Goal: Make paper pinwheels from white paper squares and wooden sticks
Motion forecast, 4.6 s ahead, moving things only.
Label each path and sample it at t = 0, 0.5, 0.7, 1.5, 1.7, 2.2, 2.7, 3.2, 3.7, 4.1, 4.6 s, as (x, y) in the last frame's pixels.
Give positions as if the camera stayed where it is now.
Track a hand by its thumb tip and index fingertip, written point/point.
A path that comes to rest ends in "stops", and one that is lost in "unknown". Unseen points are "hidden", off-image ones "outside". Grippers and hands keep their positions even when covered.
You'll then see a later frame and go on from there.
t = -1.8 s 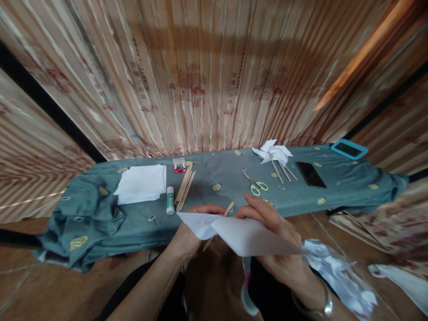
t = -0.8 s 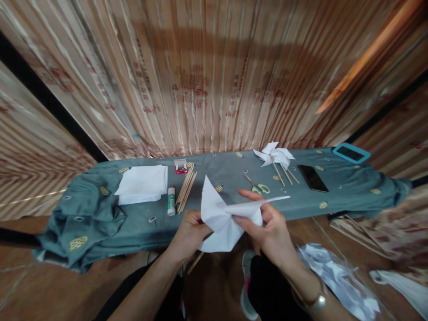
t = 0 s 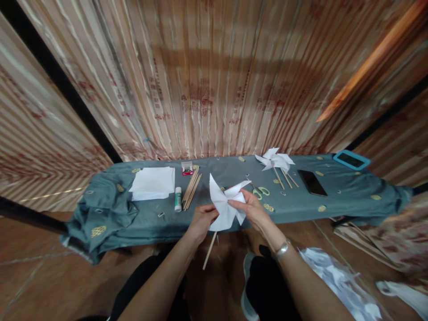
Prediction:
white paper pinwheel on a wooden stick: (225, 202) (223, 196) (223, 193) (220, 196) (218, 196) (219, 199) stops
left hand: (229, 209)/(226, 207) (212, 198)/(219, 206) (214, 210)/(219, 217) (218, 217)/(222, 219) (218, 216)/(222, 219) (221, 218)/(222, 221) stops
right hand: (227, 201)/(230, 193) (225, 195)/(227, 189) (225, 192)/(228, 187) (220, 194)/(222, 191) (218, 195)/(220, 191) (222, 199)/(225, 190) (231, 189)/(235, 182) (216, 180)/(220, 173) (212, 182)/(217, 174) stops

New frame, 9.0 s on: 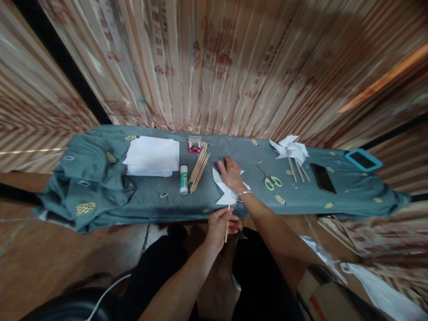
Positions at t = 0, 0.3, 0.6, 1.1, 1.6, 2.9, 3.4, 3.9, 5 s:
white paper pinwheel on a wooden stick: (229, 185) (230, 185) (230, 186) (230, 186) (233, 179) (258, 157) (251, 151) (254, 155) (247, 153)
left hand: (232, 209)/(233, 209) (233, 208)/(234, 208) (231, 211)/(235, 209) (233, 209)/(235, 209) (231, 204)/(234, 202) (252, 187)/(246, 183) (244, 186)/(238, 183) stops
right hand: (219, 162)/(224, 158) (223, 161)/(226, 158) (218, 165)/(225, 157) (221, 161)/(222, 157) (262, 165)/(254, 164) (250, 178)/(246, 178) (269, 172)/(262, 176) (274, 169)/(272, 162) (266, 172)/(263, 168)

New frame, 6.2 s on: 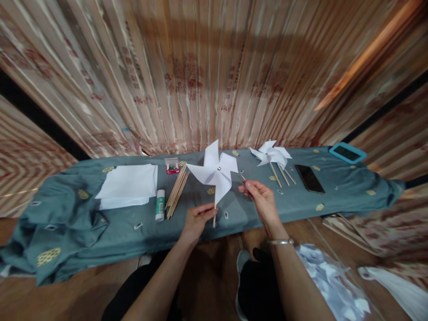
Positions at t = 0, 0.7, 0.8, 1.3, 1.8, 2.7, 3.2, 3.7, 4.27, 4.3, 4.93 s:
right hand: (245, 182)/(242, 184) (235, 189)/(234, 192) (234, 190)/(233, 193) (238, 189)/(236, 194) (247, 183)/(248, 177) (231, 193)/(232, 191) (223, 196)/(223, 199) (250, 179)/(250, 175) (246, 180)/(245, 174) (246, 180)/(245, 174) (238, 186)/(237, 183)

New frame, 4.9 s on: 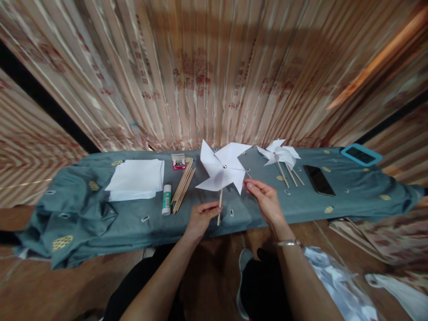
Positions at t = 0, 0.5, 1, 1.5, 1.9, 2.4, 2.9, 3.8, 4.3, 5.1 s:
right hand: (246, 184)/(244, 181) (238, 189)/(236, 188) (233, 191)/(231, 193) (227, 194)/(226, 197) (250, 185)/(248, 187) (259, 177)/(259, 172) (253, 179)/(251, 178) (235, 190)/(232, 192) (229, 194)/(224, 194) (247, 183)/(246, 175)

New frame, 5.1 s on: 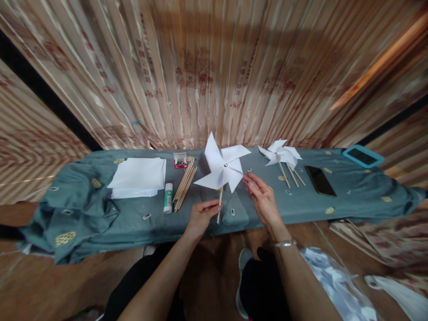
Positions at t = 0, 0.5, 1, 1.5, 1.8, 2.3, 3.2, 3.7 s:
right hand: (249, 182)/(248, 175) (246, 184)/(242, 179) (247, 185)/(243, 181) (246, 186)/(242, 183) (241, 187)/(237, 185) (232, 191)/(228, 189) (252, 182)/(250, 175) (247, 186)/(244, 183)

